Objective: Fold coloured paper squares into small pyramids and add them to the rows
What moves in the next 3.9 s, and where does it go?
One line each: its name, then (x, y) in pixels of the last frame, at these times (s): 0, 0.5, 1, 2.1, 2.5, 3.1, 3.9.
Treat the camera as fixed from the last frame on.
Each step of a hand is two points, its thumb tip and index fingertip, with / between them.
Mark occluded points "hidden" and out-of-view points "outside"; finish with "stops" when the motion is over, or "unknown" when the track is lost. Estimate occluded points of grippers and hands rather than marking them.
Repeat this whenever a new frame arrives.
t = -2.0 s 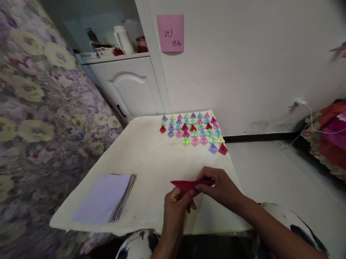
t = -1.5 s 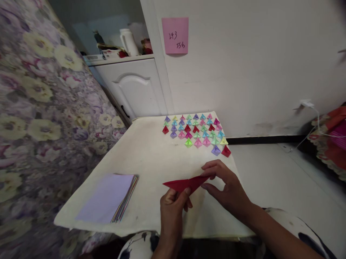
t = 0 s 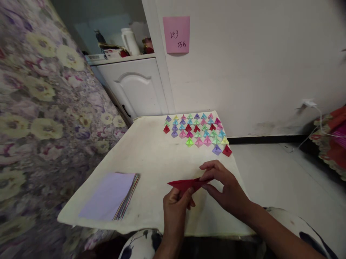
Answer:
left hand: (193, 188)/(193, 189) (199, 190)/(200, 192) (198, 190)/(198, 186) (188, 186)/(189, 191) (189, 186)/(189, 190) (193, 188)/(194, 183) (195, 188)/(195, 183)
right hand: (207, 184)/(202, 181) (208, 189)/(198, 186) (205, 189)/(200, 187) (210, 183)/(207, 175) (210, 183)/(207, 177) (206, 185)/(199, 185) (207, 183)/(200, 182)

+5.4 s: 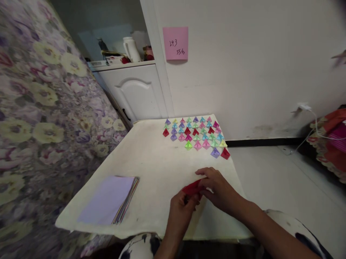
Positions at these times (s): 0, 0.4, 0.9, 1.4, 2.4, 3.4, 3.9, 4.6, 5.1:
red origami paper: (194, 189) (196, 199) (195, 206) (191, 204) (191, 184) (193, 187) (195, 190) (191, 189) (187, 188)
left hand: (199, 194)/(200, 189) (192, 191)/(201, 204) (193, 205)/(197, 209) (184, 206)/(187, 207) (184, 183)/(184, 185) (182, 186)/(184, 191) (201, 198)/(199, 206) (193, 192)/(194, 192) (190, 191)/(190, 186)
right hand: (205, 189)/(200, 192) (201, 194)/(201, 201) (198, 203)/(194, 210) (202, 204)/(199, 212) (201, 191)/(201, 190) (194, 189)/(192, 171) (198, 186)/(195, 172) (202, 181)/(200, 168) (200, 189)/(194, 181)

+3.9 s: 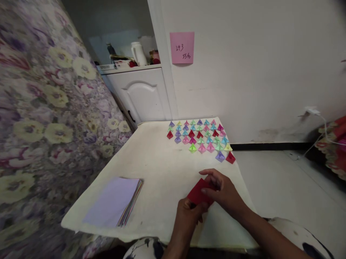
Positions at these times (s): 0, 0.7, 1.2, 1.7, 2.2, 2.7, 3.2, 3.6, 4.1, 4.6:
red origami paper: (201, 194) (198, 193) (193, 192) stops
left hand: (207, 203)/(205, 210) (199, 196)/(200, 196) (196, 195)/(196, 190) (197, 197)/(197, 190) (197, 196)/(196, 190) (199, 197)/(197, 189) (197, 194)/(198, 191) (195, 194)/(198, 195) (186, 191)/(195, 193) (194, 194)/(199, 192)
right hand: (204, 190)/(201, 175) (209, 185)/(206, 172) (206, 193)/(201, 185) (207, 191)/(202, 183) (207, 192)/(203, 189) (205, 193)/(202, 187) (204, 192)/(203, 191) (205, 193)/(200, 190) (208, 194)/(198, 193) (208, 198)/(196, 198)

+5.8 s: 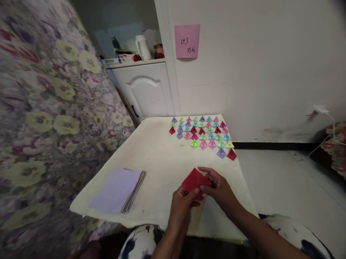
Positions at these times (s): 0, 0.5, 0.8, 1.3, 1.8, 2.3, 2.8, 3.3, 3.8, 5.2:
red origami paper: (196, 183) (196, 183) (194, 185) (194, 184) (202, 189) (203, 191) (200, 191) (199, 190) (195, 184) (195, 185)
left hand: (198, 187)/(199, 186) (200, 189)/(199, 188) (197, 187)/(198, 185) (195, 186)/(197, 184) (202, 190)/(202, 183) (203, 192)/(203, 186) (201, 191)/(196, 181) (199, 189)/(195, 190) (192, 185)/(194, 184) (191, 183)/(191, 174)
right hand: (201, 187)/(199, 170) (201, 186)/(204, 190) (200, 188)/(207, 193) (200, 190)/(202, 192) (202, 182)/(202, 186) (202, 184)/(201, 188) (199, 183)/(194, 184) (203, 179)/(200, 182) (202, 187)/(199, 179) (202, 187)/(200, 189)

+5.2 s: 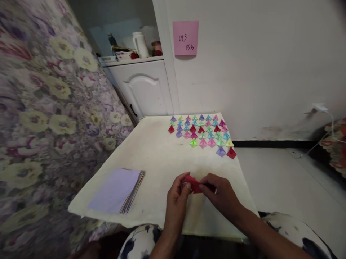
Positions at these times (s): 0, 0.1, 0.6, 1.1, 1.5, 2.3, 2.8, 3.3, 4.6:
left hand: (190, 183)/(190, 174) (190, 183)/(189, 172) (194, 189)/(194, 185) (194, 188)/(190, 180) (192, 186)/(188, 184) (189, 182)/(193, 185) (195, 186)/(193, 183) (197, 187)/(199, 190) (196, 186)/(197, 185)

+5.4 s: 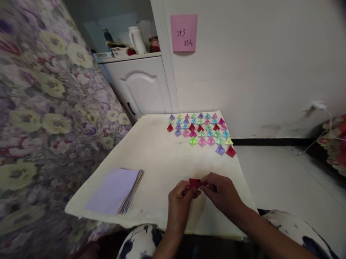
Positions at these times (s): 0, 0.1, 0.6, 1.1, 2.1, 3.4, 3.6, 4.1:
red origami paper: (195, 183) (196, 184) (197, 181) (197, 181) (198, 189) (199, 193) (200, 193) (199, 187)
left hand: (197, 188)/(200, 186) (197, 188)/(200, 187) (200, 189)/(201, 176) (200, 190)/(200, 174) (195, 188)/(196, 187) (197, 187)/(198, 191) (198, 189)/(197, 194) (197, 189)/(196, 191)
right hand: (203, 187)/(200, 186) (203, 188)/(199, 188) (199, 189)/(196, 188) (200, 189)/(198, 191) (200, 189)/(201, 193) (202, 198)/(207, 199) (201, 197)/(206, 198) (202, 191)/(203, 193)

